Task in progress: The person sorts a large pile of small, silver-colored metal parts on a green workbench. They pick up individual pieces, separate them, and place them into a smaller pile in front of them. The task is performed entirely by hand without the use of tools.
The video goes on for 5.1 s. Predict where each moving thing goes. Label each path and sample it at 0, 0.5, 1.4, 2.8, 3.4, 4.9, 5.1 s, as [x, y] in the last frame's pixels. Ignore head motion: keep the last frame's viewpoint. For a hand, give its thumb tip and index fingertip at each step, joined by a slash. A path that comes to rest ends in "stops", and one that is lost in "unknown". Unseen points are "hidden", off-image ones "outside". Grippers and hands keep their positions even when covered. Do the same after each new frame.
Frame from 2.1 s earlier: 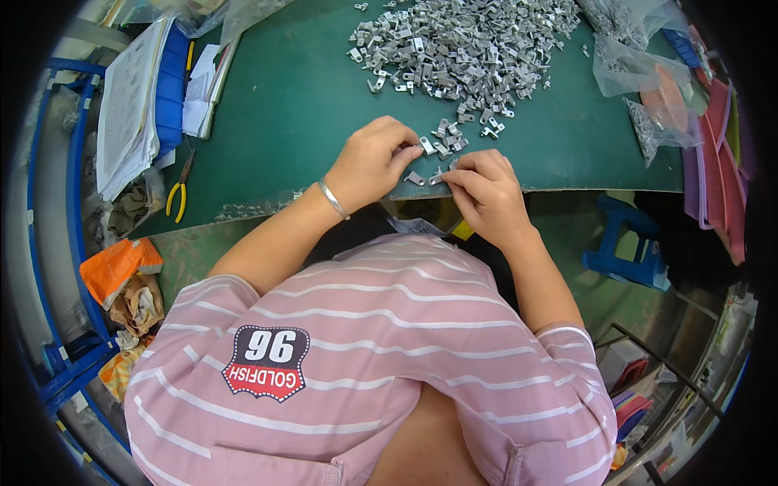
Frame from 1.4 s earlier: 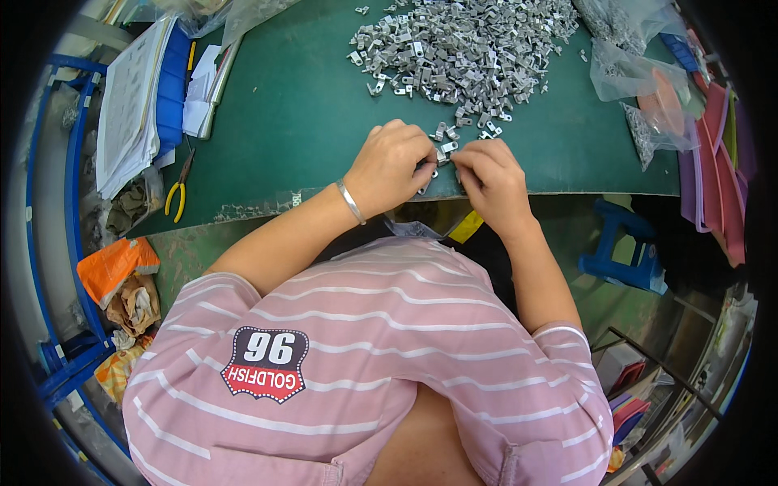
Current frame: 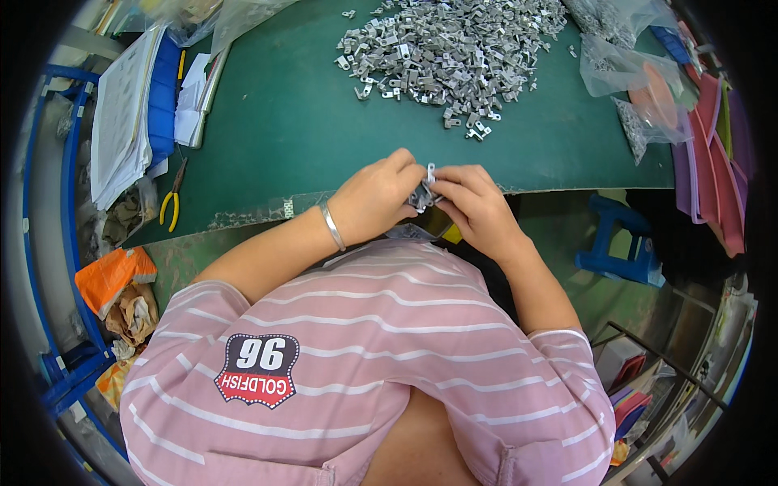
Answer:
left hand: [409, 214]/[423, 178] [357, 98]/[355, 80] [413, 179]/[420, 166] [409, 129]/[412, 111] [402, 144]/[391, 127] [378, 128]/[387, 122] [402, 126]/[406, 117]
right hand: [440, 207]/[436, 184] [479, 120]/[484, 102] [452, 176]/[453, 164] [446, 156]/[436, 144] [450, 138]/[447, 131] [441, 133]/[440, 124] [452, 139]/[449, 133]

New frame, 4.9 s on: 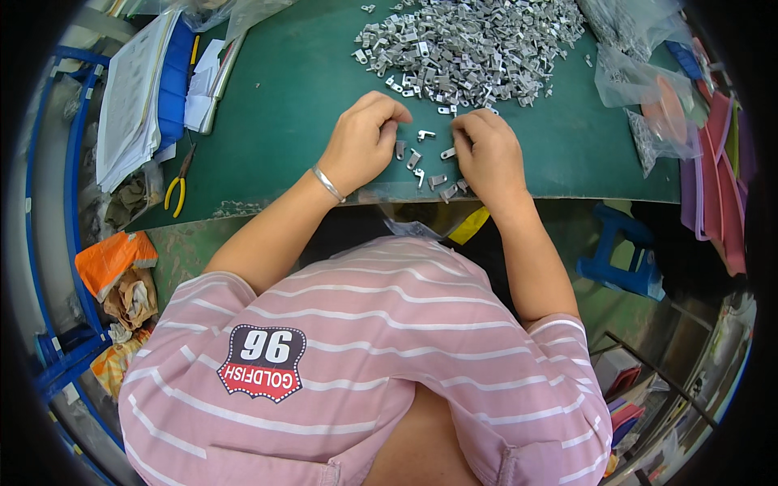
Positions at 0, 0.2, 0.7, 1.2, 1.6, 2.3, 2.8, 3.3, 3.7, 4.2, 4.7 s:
large pile of silver metal parts: [469, 49] [469, 49] [469, 49] [469, 49] [469, 49] [469, 49] [469, 49] [469, 49] [469, 49] [469, 49] [485, 21]
handful of silver metal brackets: [435, 176] [435, 176] [435, 176] [435, 176] [435, 176] [444, 166] [441, 169] [442, 168] [446, 179] [450, 216] hidden
left hand: [392, 124]/[402, 119] [417, 123]/[421, 115] [418, 152]/[431, 152] [442, 121]/[458, 110] [445, 129]/[453, 115] [417, 191]/[437, 124] [428, 179]/[437, 135] [427, 182]/[435, 136] [427, 196]/[443, 149] [430, 228]/[446, 208] [392, 24]/[392, 24]
right hand: [456, 132]/[454, 123] [465, 139]/[463, 133] [497, 130]/[496, 120] [491, 150]/[479, 136] [493, 121]/[496, 112] [471, 143]/[461, 130] [453, 157]/[447, 153] [464, 127]/[457, 121] [457, 202]/[452, 162] [463, 229]/[456, 215] [388, 97]/[382, 70]

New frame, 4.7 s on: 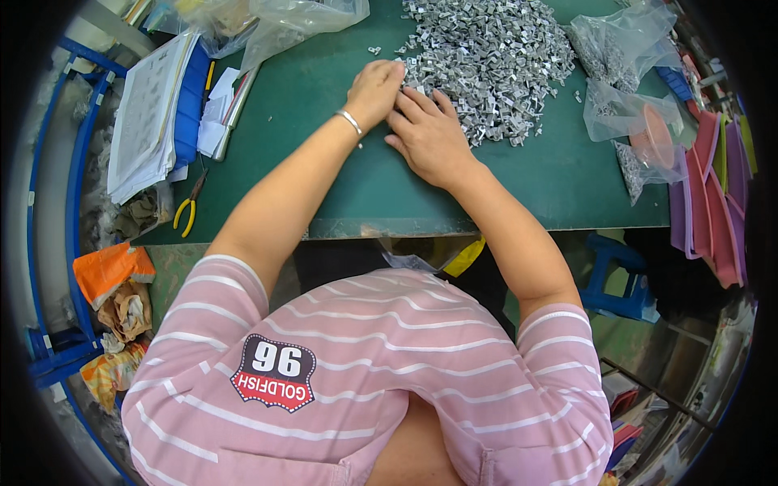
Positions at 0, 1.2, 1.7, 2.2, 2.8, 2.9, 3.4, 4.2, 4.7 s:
large pile of silver metal parts: [484, 67] [480, 112] stops
handful of silver metal brackets: hidden [439, 214] [442, 215] [440, 240] hidden hidden hidden hidden hidden
left hand: [399, 67]/[399, 66] [421, 222]/[426, 217] [412, 215]/[419, 205] [427, 247]/[433, 236] [427, 214]/[431, 200] [423, 206]/[427, 189] [418, 184]/[424, 169] [413, 204]/[416, 194] [422, 210]/[425, 202]
right hand: [392, 138]/[389, 112] [456, 232]/[451, 223] [468, 213]/[468, 207] [452, 249]/[450, 238] [460, 208]/[456, 192] [459, 210]/[454, 193] [475, 192]/[473, 178] [484, 202]/[485, 194] [479, 198]/[478, 186]

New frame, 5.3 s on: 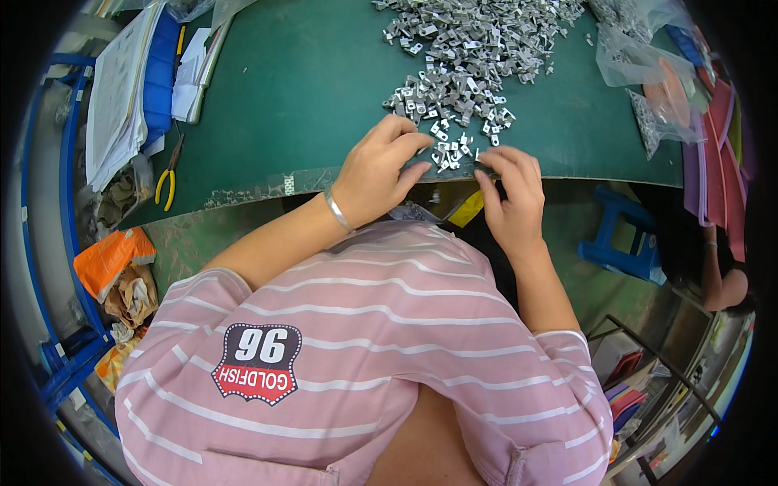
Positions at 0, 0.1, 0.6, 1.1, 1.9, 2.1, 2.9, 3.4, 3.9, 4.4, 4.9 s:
left hand: [425, 162]/[428, 148] [424, 156]/[428, 143] [425, 161]/[422, 154] [444, 157]/[442, 140] [430, 188]/[432, 171] [441, 183]/[444, 165] [406, 158]/[414, 144] [436, 173]/[437, 151] [438, 173]/[444, 145] [438, 212]/[450, 187] [424, 128]/[423, 94]
right hand: [481, 171]/[483, 160] [480, 167]/[480, 154] [460, 173]/[461, 161] [469, 149]/[472, 137] [464, 182]/[462, 173] [460, 172]/[458, 160] [467, 163]/[463, 132] [460, 181]/[460, 168] [474, 159]/[469, 142] [462, 201]/[457, 189] [460, 147]/[462, 127]

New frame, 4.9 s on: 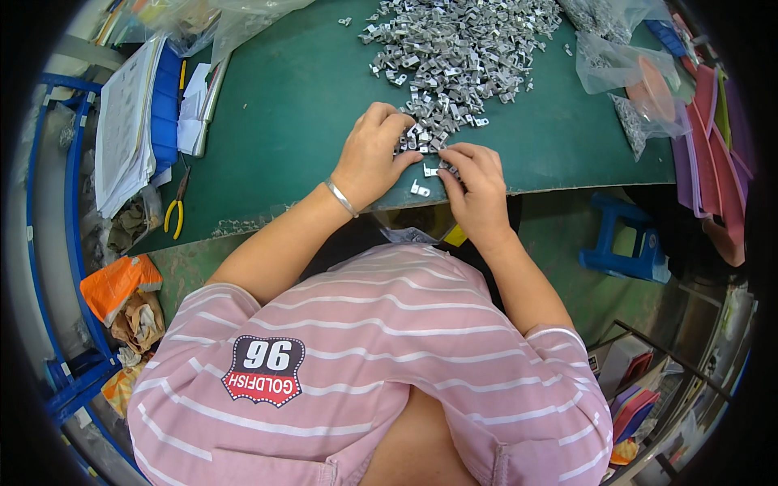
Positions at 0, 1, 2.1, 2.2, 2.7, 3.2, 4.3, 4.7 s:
left hand: [414, 155]/[410, 123] [403, 196]/[407, 193] [413, 170]/[413, 147] [420, 177]/[423, 159] [414, 182]/[414, 178] [414, 173]/[415, 161] [407, 193]/[415, 176] [430, 207]/[435, 185]
right hand: [448, 171]/[448, 152] [456, 214]/[449, 209] [440, 192]/[440, 182] [445, 161]/[448, 152] [455, 160]/[456, 147] [452, 186]/[454, 174] [442, 189]/[445, 175] [448, 173]/[445, 165]

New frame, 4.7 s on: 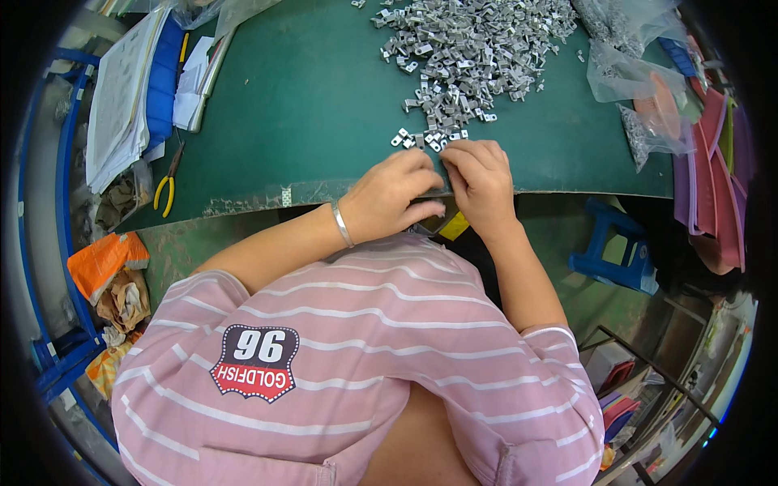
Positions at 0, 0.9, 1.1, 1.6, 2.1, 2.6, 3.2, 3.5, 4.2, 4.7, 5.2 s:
handful of silver metal brackets: hidden [435, 184] [435, 184] [435, 184] [435, 184] [435, 184] [435, 184] [420, 171] hidden hidden hidden
handful of silver metal brackets: hidden hidden hidden hidden hidden hidden hidden [442, 110] [437, 101] [446, 148] [446, 148]
left hand: [430, 198]/[437, 176] [426, 160]/[430, 148] [426, 153]/[432, 145] [438, 159]/[443, 145] [415, 176]/[415, 175] [406, 157]/[408, 145] [402, 166]/[405, 152] [396, 186]/[397, 140] [426, 127]/[425, 96] [402, 147]/[403, 134] [404, 150]/[403, 137]
right hand: [451, 165]/[449, 156] [469, 166]/[472, 158] [471, 165]/[471, 156] [472, 164]/[476, 156] [454, 160]/[459, 148] [440, 160]/[442, 152] [421, 161]/[422, 158] [438, 181]/[436, 151] [450, 130]/[448, 103] [489, 156]/[493, 137] [485, 162]/[485, 150]

